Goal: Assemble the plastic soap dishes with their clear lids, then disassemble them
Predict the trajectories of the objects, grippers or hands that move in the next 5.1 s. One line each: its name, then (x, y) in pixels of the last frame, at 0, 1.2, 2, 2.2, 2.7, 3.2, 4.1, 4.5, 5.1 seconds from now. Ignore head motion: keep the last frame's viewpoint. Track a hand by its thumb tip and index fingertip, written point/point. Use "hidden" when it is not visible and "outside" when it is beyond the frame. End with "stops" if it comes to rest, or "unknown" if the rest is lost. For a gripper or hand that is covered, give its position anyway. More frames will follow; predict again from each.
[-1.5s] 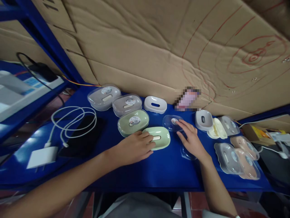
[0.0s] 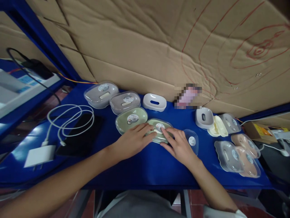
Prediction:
green slotted soap tray: (159, 131) (155, 120) (113, 94) stops
clear lid with sticker: (159, 129) (155, 118) (113, 90) stops
grey slotted soap tray: (204, 117) (204, 117) (204, 117) (205, 117) (175, 122) (175, 122) (175, 122) (162, 130) (158, 130)
cream soap dish base: (219, 126) (219, 126) (219, 126) (219, 126) (219, 126) (214, 123) (160, 147) (157, 141) (156, 140)
left hand: (149, 138)/(155, 135) (146, 129)/(151, 118) (142, 122)/(145, 113) (153, 147)/(161, 142) (153, 148)/(165, 142) (154, 149)/(160, 144) (146, 151)/(151, 148) (148, 139)/(155, 136) (148, 138)/(154, 137)
right hand: (162, 144)/(161, 128) (180, 132)/(180, 120) (192, 123)/(197, 115) (199, 124)/(199, 120) (200, 125)/(196, 120) (205, 130)/(209, 124) (172, 143)/(165, 139) (167, 139)/(163, 135) (162, 144)/(156, 139)

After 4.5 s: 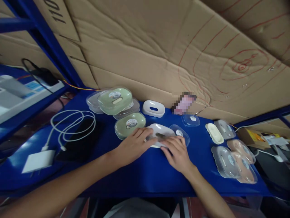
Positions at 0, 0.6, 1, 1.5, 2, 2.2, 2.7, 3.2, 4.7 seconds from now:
grey slotted soap tray: (160, 134) (156, 134) (157, 137) (158, 141) (156, 142) (157, 141) (147, 122) (131, 117) (130, 118)
clear lid with sticker: (180, 134) (180, 134) (178, 130) (159, 139) (157, 140) (158, 139) (148, 120) (132, 115) (130, 114)
cream soap dish base: (156, 145) (155, 145) (158, 137) hidden hidden hidden hidden hidden hidden
clear lid with sticker: (191, 120) (191, 120) (191, 120) (191, 120) (191, 120) (191, 120) (191, 120) (190, 119) (180, 126)
cream soap dish base: (214, 133) (214, 133) (214, 133) (214, 133) (214, 133) (214, 133) (214, 133) (214, 133) (163, 141)
left hand: (147, 144)/(153, 141) (146, 143)/(152, 142) (147, 144)/(149, 143) (148, 148)/(157, 132) (145, 149)/(155, 135) (147, 149)/(157, 132) (140, 132)/(145, 117) (131, 127)/(129, 115) (153, 156)/(162, 150)
right hand: (165, 144)/(162, 139) (160, 148)/(155, 143) (175, 139)/(176, 126) (160, 154)/(155, 141) (156, 156)/(151, 144) (157, 155)/(153, 141) (177, 136)/(172, 127) (189, 126)/(197, 119) (177, 133)/(176, 124)

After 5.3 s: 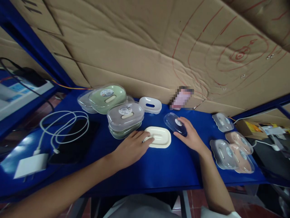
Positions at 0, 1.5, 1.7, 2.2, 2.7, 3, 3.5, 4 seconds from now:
pale grey slotted soap tray: (150, 105) (155, 110) (158, 125) (158, 137) (156, 134) (155, 133) (156, 134) (161, 116)
clear lid with sticker: (175, 124) (177, 121) (177, 121) (177, 121) (157, 132) (156, 131) (157, 132) (161, 114)
left hand: (146, 144)/(152, 140) (148, 147)/(150, 144) (148, 145)/(158, 137) (148, 145)/(152, 141) (148, 142)/(153, 126) (149, 141)/(152, 127) (149, 141)/(151, 127) (148, 142)/(153, 135)
right hand: (174, 134)/(177, 119) (160, 117)/(157, 114) (166, 136)/(164, 132) (169, 138)/(168, 128) (164, 145)/(163, 131) (161, 145)/(158, 132) (161, 144)/(157, 132) (163, 123)/(163, 113)

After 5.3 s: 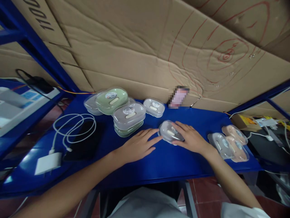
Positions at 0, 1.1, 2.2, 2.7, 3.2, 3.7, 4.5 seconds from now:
grey slotted soap tray: (171, 133) (157, 124) (159, 133) (159, 134) (159, 134) (158, 132) (157, 131)
clear lid with sticker: (171, 131) (175, 118) (175, 118) (175, 118) (161, 129) stops
cream soap dish base: hidden (157, 147) (159, 148) (158, 137) hidden hidden hidden
left hand: (154, 146)/(162, 138) (148, 137)/(155, 135) (154, 146)/(156, 142) (153, 143)/(156, 141) (153, 141)/(159, 134) (154, 142)/(157, 127) (153, 140)/(155, 128)
right hand: (173, 141)/(172, 124) (165, 143)/(162, 134) (161, 151)/(158, 143) (170, 134)/(169, 125) (168, 138)/(166, 126) (163, 144)/(159, 132) (162, 142)/(159, 131)

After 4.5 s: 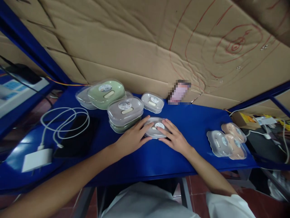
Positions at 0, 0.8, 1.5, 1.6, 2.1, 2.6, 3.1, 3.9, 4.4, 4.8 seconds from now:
grey slotted soap tray: (155, 128) (184, 117) (190, 114) (190, 114) (190, 114) (188, 113) (184, 113) (173, 111) stops
clear lid with sticker: (157, 127) (185, 115) (191, 112) (191, 112) (191, 112) (189, 112) (192, 111) stops
blue-grey slotted soap tray: (219, 144) (219, 144) (205, 141) (187, 139) (162, 140) (155, 121) stops
clear lid with sticker: (222, 142) (222, 142) (206, 139) (189, 137) (170, 121) (173, 125) stops
pink slotted soap tray: (236, 148) (236, 148) (236, 148) (236, 148) (236, 148) (236, 148) (236, 148) (236, 148) (208, 137) (199, 133)
clear lid with sticker: (237, 145) (237, 145) (237, 145) (237, 145) (237, 145) (237, 145) (237, 145) (237, 145) (210, 135) (206, 124)
left hand: (150, 137)/(153, 124) (151, 139)/(155, 135) (152, 144)/(158, 140) (154, 146)/(161, 140) (156, 152)/(159, 147) (149, 140)/(157, 139) (154, 151)/(156, 146) (153, 151)/(154, 147) stops
right hand: (160, 139)/(157, 128) (182, 122)/(186, 115) (200, 147)/(210, 137) (187, 149)/(193, 135) (169, 134)/(165, 125) (187, 118)/(192, 110) (184, 119)/(184, 115) (201, 125)/(199, 118) (209, 143)/(210, 135) (203, 129)/(205, 120)

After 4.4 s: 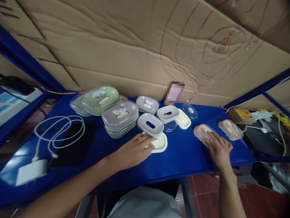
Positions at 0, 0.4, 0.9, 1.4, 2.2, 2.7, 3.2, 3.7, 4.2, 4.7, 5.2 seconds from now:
pink slotted soap tray: (205, 136) (197, 133) (196, 130) (186, 129) (172, 134) stops
clear lid with sticker: (207, 134) (202, 124) (191, 112) (191, 112) (191, 112) (191, 112) hidden hidden hidden hidden hidden
pink slotted soap tray: (231, 130) (231, 130) (231, 130) (231, 130) (231, 130) (202, 122) (177, 115) (178, 115) (178, 115) (177, 112) (176, 112)
clear lid with sticker: (233, 128) (233, 128) (233, 128) (233, 128) (233, 128) (212, 123) (177, 113) (186, 106) (185, 109) stops
cream soap dish base: hidden hidden hidden hidden hidden hidden (178, 117) (178, 116) (178, 116) (174, 116) (170, 116)
right hand: (207, 142)/(208, 134) (200, 128)/(202, 119) (195, 133)/(196, 127) (189, 139)/(185, 133) (199, 137)/(199, 131) unknown

